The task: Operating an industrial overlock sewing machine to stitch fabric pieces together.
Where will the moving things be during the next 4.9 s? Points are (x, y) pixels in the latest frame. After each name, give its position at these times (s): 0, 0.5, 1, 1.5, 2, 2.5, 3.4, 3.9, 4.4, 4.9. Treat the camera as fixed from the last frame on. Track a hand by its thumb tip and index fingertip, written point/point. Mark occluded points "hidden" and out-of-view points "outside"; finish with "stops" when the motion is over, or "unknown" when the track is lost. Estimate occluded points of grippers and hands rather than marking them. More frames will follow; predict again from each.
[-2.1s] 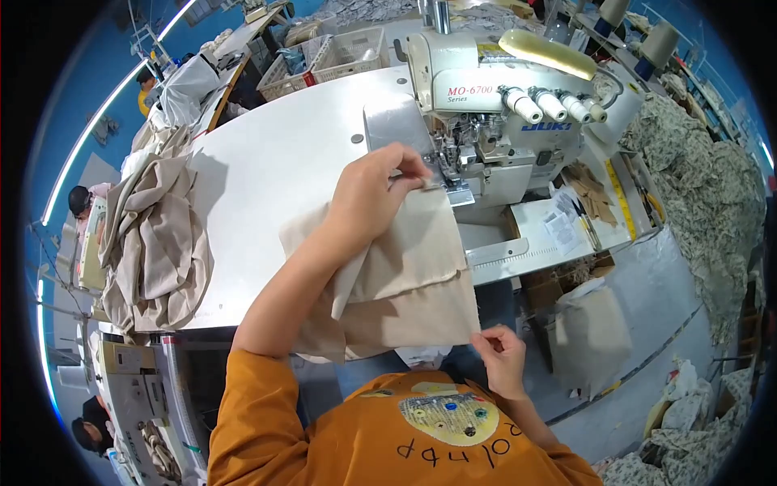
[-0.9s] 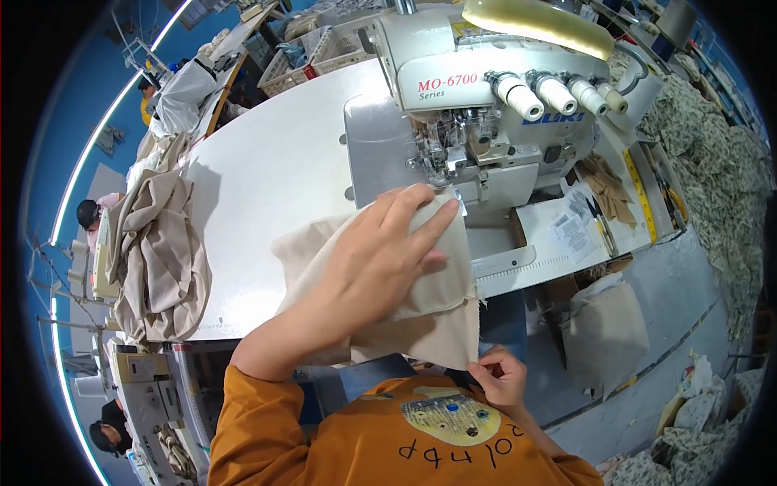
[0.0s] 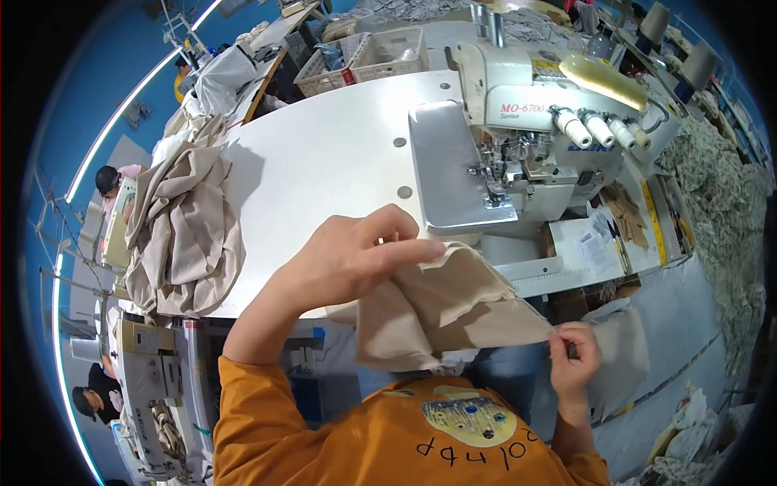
beige fabric piece: (439, 306) (452, 333) (445, 351) (441, 344) (430, 339) (433, 336) (431, 337) (434, 338) (426, 338) (423, 339)
left hand: (389, 257)/(438, 241) (358, 314)/(387, 318) (364, 320)/(354, 304) (355, 315)/(371, 306) (349, 307)/(359, 294) (355, 299)/(340, 291) (335, 291)/(342, 285) (345, 288)/(339, 281) (323, 281)/(314, 280) (308, 277)/(317, 266)
right hand: (552, 333)/(561, 334) (580, 313)/(589, 312) (590, 322)/(590, 319) (579, 333)/(565, 326) (552, 351)/(537, 339) (556, 325)/(558, 318) (561, 332)/(573, 335) (581, 329)/(585, 322) stops

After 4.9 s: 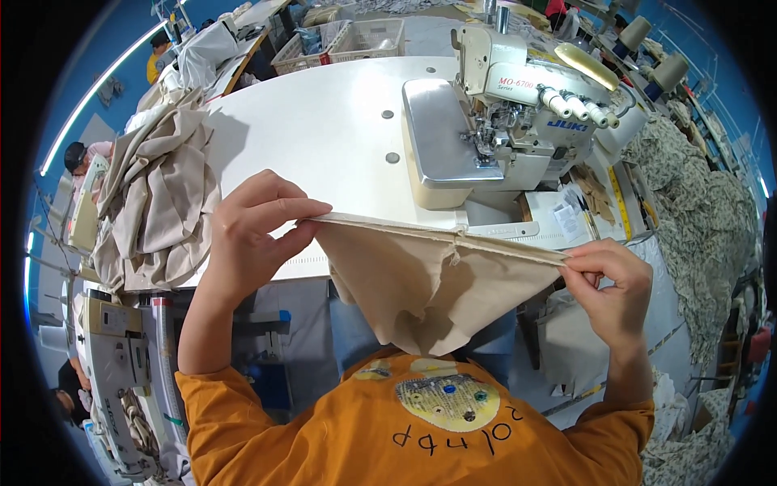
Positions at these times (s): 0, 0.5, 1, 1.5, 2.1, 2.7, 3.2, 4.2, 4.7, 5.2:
beige fabric piece: (427, 278) (405, 262) (369, 256) (372, 242) (409, 237) (415, 235) (421, 242) (407, 293) (405, 315) (415, 313)
left hand: (308, 221)/(322, 206) (300, 193)/(305, 178) (290, 153)/(290, 135) (305, 128)/(298, 126) (418, 142)/(423, 137) (431, 173)/(445, 154) (450, 194)/(465, 155) (319, 294)/(346, 286) (324, 319)/(359, 308) (336, 321)/(362, 309)
right hand: (567, 268)/(571, 265) (560, 264)/(565, 257) (497, 288)/(502, 275) (476, 296)/(482, 293) (483, 298)/(487, 300) (476, 305)/(480, 308) (475, 317)/(481, 317) (521, 300)/(515, 291) (509, 307)/(509, 303) (511, 315)/(502, 302)

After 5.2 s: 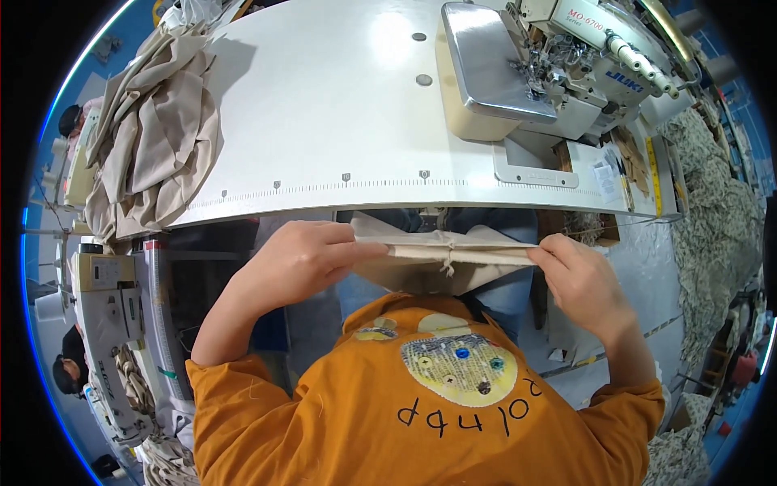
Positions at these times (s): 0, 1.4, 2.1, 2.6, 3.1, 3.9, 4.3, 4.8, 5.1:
beige fabric piece: (439, 258) (454, 247) (440, 229) (447, 210) (453, 221) (436, 248) (457, 265) (461, 261) (449, 258)
left hand: (345, 262)/(378, 249) (348, 218)/(343, 215) (306, 174)/(289, 159) (312, 134)/(318, 118) (320, 149)/(336, 129) (324, 203)/(373, 190) (355, 273)/(368, 271) (360, 256)/(358, 242) (354, 239)/(340, 226)
right hand: (544, 272)/(537, 256) (583, 242)/(588, 238) (591, 207)/(594, 207) (613, 206)/(618, 205) (622, 208)/(625, 206) (585, 251)/(569, 245) (558, 281)/(570, 276) (559, 273)/(563, 267) (554, 279)/(560, 275)

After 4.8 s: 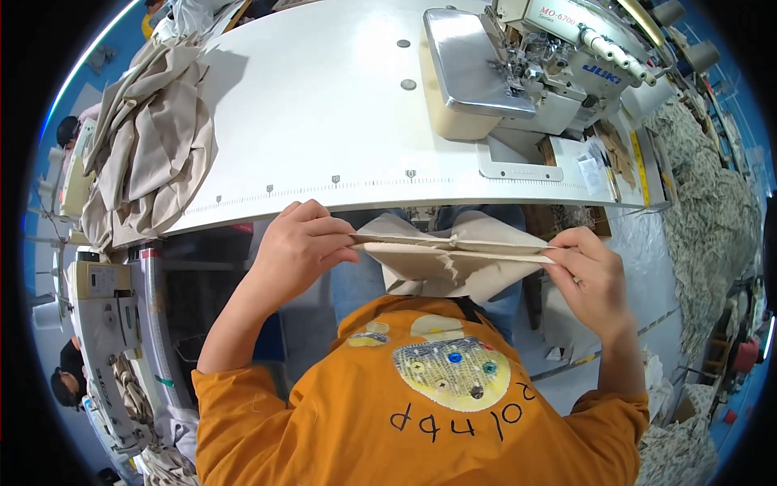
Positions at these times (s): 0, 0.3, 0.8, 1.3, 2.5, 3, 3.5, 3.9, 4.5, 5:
beige fabric piece: (449, 255) (437, 252) (433, 249) (431, 242) (421, 229) (391, 176) (429, 161) (414, 147) (234, 70) (411, 145)
left hand: (351, 255)/(349, 242) (345, 238)/(331, 226) (333, 222)/(325, 218) (329, 205)/(319, 205) (339, 155)/(328, 153) (382, 30)/(386, 8) (470, 66)/(475, 60) (302, 20)/(293, 10) outside (462, 57)/(457, 55)
right hand: (547, 263)/(551, 257) (542, 270)/(548, 265) (542, 265)/(545, 263) (550, 256)/(554, 253) (549, 247)/(560, 250) (497, 245)/(504, 248) (497, 247)/(500, 254) (481, 242)/(493, 241) (276, 119)/(291, 126) (471, 243)/(478, 249)

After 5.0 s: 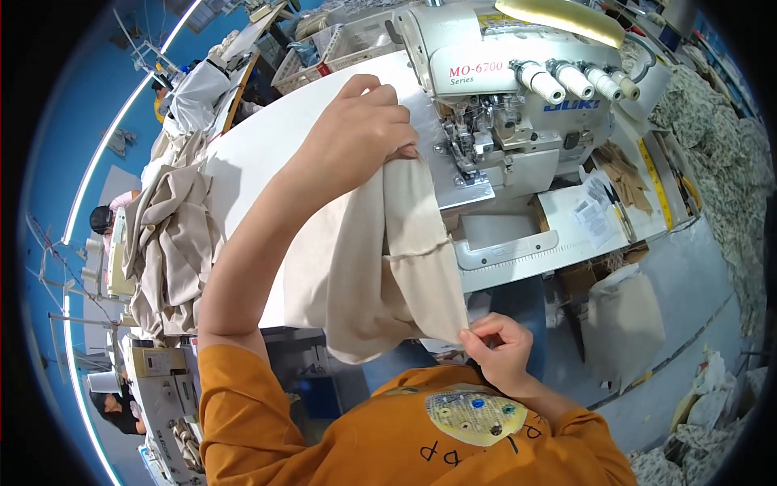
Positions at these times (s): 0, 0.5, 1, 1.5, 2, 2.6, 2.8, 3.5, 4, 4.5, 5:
beige fabric piece: (376, 261) (392, 258) (388, 272) (392, 263) (406, 271) (407, 273) (405, 281) (414, 273) (409, 272) (399, 269) (352, 302)
left hand: (406, 147)/(400, 147) (418, 152)/(418, 145) (352, 154)/(350, 152) (407, 166)/(406, 148) (429, 186)/(430, 173) (441, 227)/(454, 185) (443, 228)/(464, 189) (454, 221)/(485, 187) (433, 225)/(417, 203) (385, 312)/(351, 272) (243, 288)/(248, 284)
right hand: (461, 334)/(470, 338) (472, 332)/(484, 333) (484, 320)/(497, 321) (482, 325)/(493, 327) (488, 335)/(498, 338) (475, 351)/(487, 349) (472, 353)/(485, 350) (476, 350)/(491, 348) (489, 345)/(503, 338) (473, 182)/(478, 178) (472, 179)/(478, 165)

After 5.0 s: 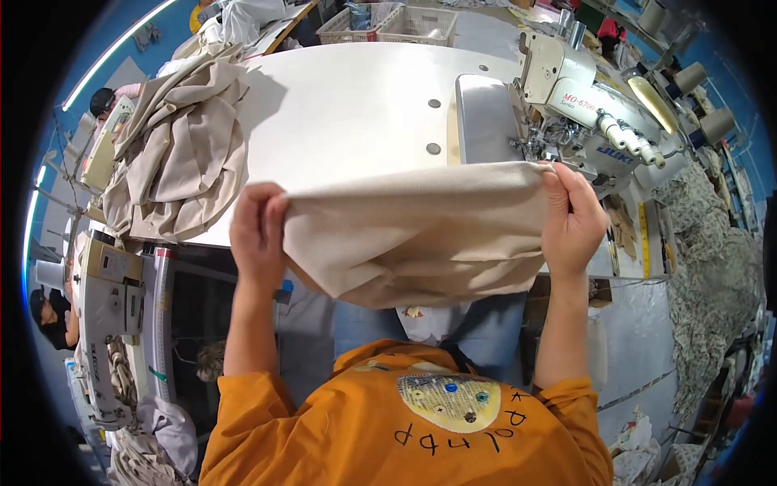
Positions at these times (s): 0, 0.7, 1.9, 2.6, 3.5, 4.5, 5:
beige fabric piece: (413, 237) (379, 237) (367, 232) (347, 184) (326, 206) (352, 216) (352, 199)
left hand: (280, 192)/(283, 191) (252, 197)/(307, 177) (139, 55)/(195, 11) (173, 45)/(189, 14) (355, 153)/(338, 152) (363, 124)/(372, 106) (378, 239)/(397, 235)
right hand: (548, 172)/(554, 164) (420, 242)/(446, 220) (670, 152)/(614, 135) unknown

